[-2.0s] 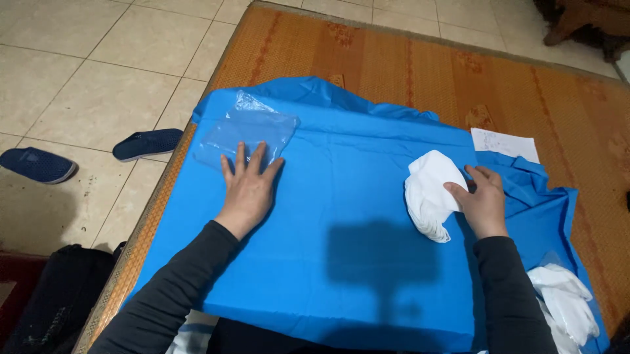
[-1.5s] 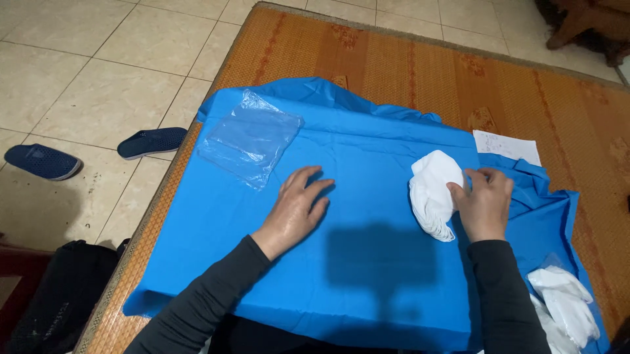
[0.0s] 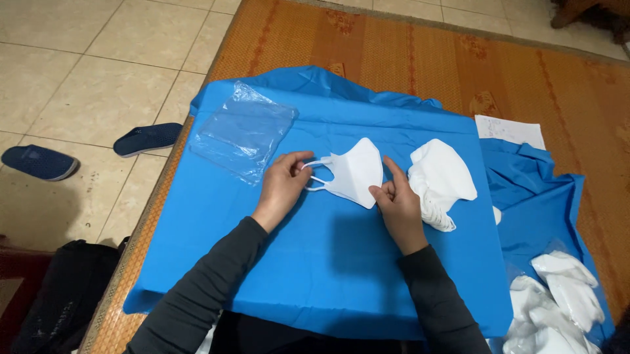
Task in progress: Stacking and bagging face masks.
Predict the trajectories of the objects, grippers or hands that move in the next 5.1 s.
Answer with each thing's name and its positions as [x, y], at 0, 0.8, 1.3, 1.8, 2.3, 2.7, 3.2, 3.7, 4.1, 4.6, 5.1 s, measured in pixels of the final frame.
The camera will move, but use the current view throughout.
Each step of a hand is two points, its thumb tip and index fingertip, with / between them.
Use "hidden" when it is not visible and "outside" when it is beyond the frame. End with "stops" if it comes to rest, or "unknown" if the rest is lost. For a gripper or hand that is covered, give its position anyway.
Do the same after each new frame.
white face mask: [443, 172] [443, 172] [443, 172] [440, 170] [441, 169] [441, 168] [422, 174] [357, 175] stops
left hand: [309, 174]/[311, 155] [305, 179]/[314, 170] [312, 177]/[312, 167] [312, 172]/[312, 167] [310, 173]/[312, 167] [310, 175]/[311, 166] [329, 180]/[329, 160] [311, 175]/[318, 158] [311, 180]/[317, 168] [312, 180]/[314, 165] [314, 163]/[310, 159]
right hand: [374, 186]/[386, 160] [374, 194]/[370, 181] [428, 181]/[431, 167] [439, 188]/[471, 165] [441, 190]/[474, 160] [442, 189]/[471, 162] [454, 182]/[458, 172] [379, 187]/[386, 164] [378, 187]/[370, 171] [385, 189]/[378, 174] [448, 181]/[477, 159]

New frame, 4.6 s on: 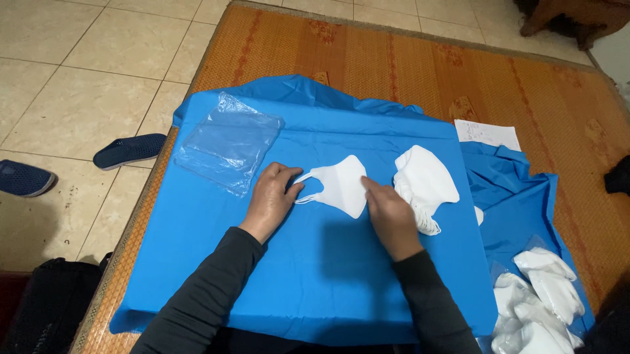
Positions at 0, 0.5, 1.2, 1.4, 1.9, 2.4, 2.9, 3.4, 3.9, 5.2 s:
white face mask: [427, 177] [427, 177] [414, 172] [365, 176] [345, 178] [342, 183] [341, 185] [343, 184] [343, 184] hidden
white face mask: hidden hidden hidden hidden [427, 177] [427, 177] [427, 177] [427, 177] [423, 173] [344, 180]
left hand: [300, 187]/[301, 172] [301, 170]/[298, 166] [309, 178]/[302, 163] [296, 181]/[311, 158] [298, 179]/[300, 162] [298, 187]/[302, 172] [304, 186]/[301, 169] [300, 168]/[297, 163] [297, 164]/[296, 162] [298, 177]/[303, 162]
right hand: [371, 193]/[364, 179] [431, 184]/[457, 162] [439, 174]/[442, 166] [395, 181]/[402, 163] [367, 189]/[376, 166] [363, 192]/[360, 174] [363, 195]/[362, 178] [433, 185]/[456, 162] [429, 191]/[451, 165] [367, 191]/[372, 169]

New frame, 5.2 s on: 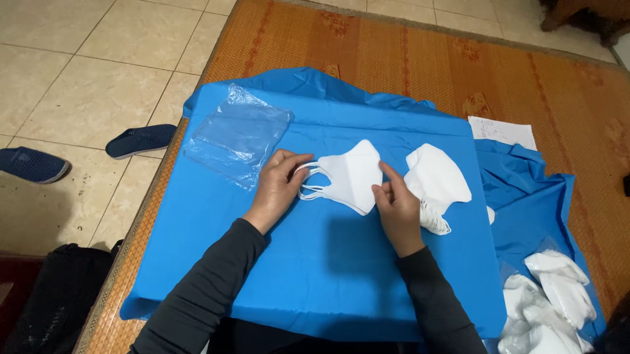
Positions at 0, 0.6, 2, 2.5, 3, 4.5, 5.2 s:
white face mask: [439, 175] [439, 175] [432, 173] [359, 173] [351, 179] [352, 181] hidden
white face mask: hidden hidden hidden [441, 176] [441, 176] [434, 172] [362, 171]
left hand: [307, 172]/[312, 157] [306, 180]/[313, 168] [305, 164]/[306, 158] [318, 183]/[310, 144] [312, 185]/[313, 166] [301, 156]/[304, 154] [320, 185]/[311, 142]
right hand: [377, 188]/[383, 165] [373, 189]/[368, 177] [459, 179]/[460, 173] [381, 193]/[389, 162] [370, 191]/[373, 166] [440, 189]/[464, 165] [393, 183]/[396, 159]

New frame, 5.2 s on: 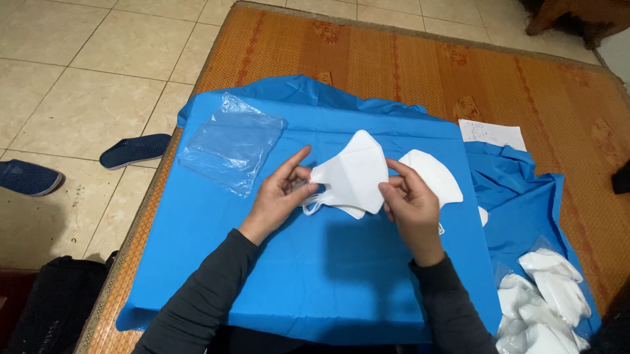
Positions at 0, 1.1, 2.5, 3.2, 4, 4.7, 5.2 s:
white face mask: [354, 174] [344, 184] [348, 184] hidden hidden hidden hidden
white face mask: [433, 177] [433, 177] [409, 173] [346, 182] stops
white face mask: hidden hidden hidden [430, 179] [430, 179] [425, 178] [410, 181]
left hand: [314, 189]/[304, 148] [305, 189]/[305, 171] [312, 178]/[311, 158] [305, 182]/[309, 169] [305, 187]/[304, 170] [304, 168]/[302, 164] [302, 169]/[303, 159]
right hand: [385, 186]/[388, 162] [369, 192]/[364, 181] [436, 179]/[434, 170] [367, 192]/[371, 171] [371, 192]/[367, 177] [433, 191]/[452, 169] [434, 184]/[432, 180]

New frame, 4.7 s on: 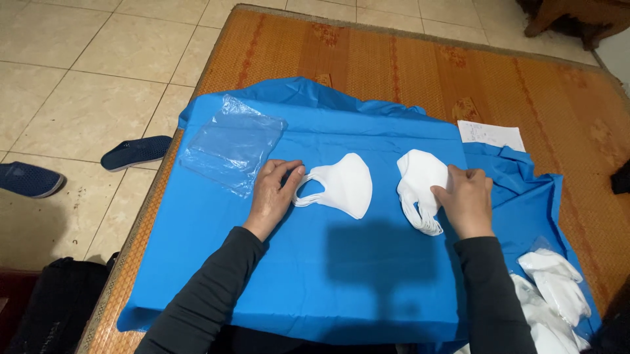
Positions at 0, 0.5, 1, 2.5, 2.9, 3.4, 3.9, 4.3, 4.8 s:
white face mask: [424, 178] [410, 181] [351, 179] [348, 184] [348, 184] [348, 184] hidden hidden hidden
white face mask: hidden hidden [425, 178] [425, 178] [424, 177] [421, 179] [354, 175] [347, 182] [346, 183]
left hand: [304, 169]/[302, 165] [302, 169]/[303, 160] [310, 180]/[310, 157] [303, 170]/[301, 162] [302, 168]/[301, 163] [306, 171]/[304, 161] [312, 184]/[311, 157] [308, 180]/[310, 168] [307, 187]/[308, 173]
right hand: [433, 191]/[452, 169] [433, 184]/[431, 180] [374, 188]/[385, 166] [434, 188]/[441, 167] [430, 194]/[452, 169] [446, 180]/[448, 173] [381, 187]/[387, 162] [370, 189]/[368, 170] [369, 191]/[362, 180]

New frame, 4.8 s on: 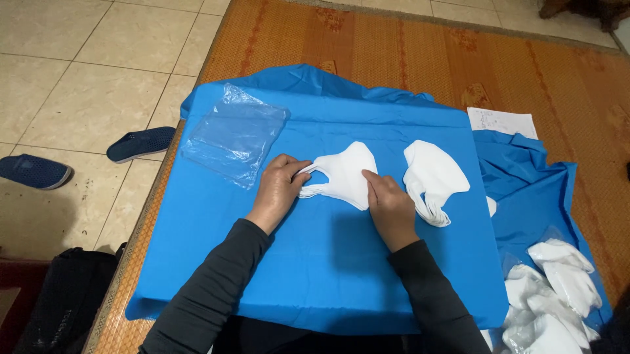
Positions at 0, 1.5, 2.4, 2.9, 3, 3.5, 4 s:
white face mask: [436, 170] [436, 170] [436, 170] [428, 169] [429, 168] [433, 169] [350, 171]
left hand: [310, 178]/[310, 164] [314, 178]/[311, 164] [313, 166]/[307, 160] [313, 166]/[307, 161] [313, 166]/[308, 161] [316, 174]/[310, 160] [318, 182]/[311, 142]
right hand: [373, 182]/[365, 170] [325, 225]/[319, 226] [449, 179]/[459, 149] [446, 181]/[457, 158] [446, 180]/[459, 154] [462, 173]/[463, 164] [378, 185]/[384, 159]

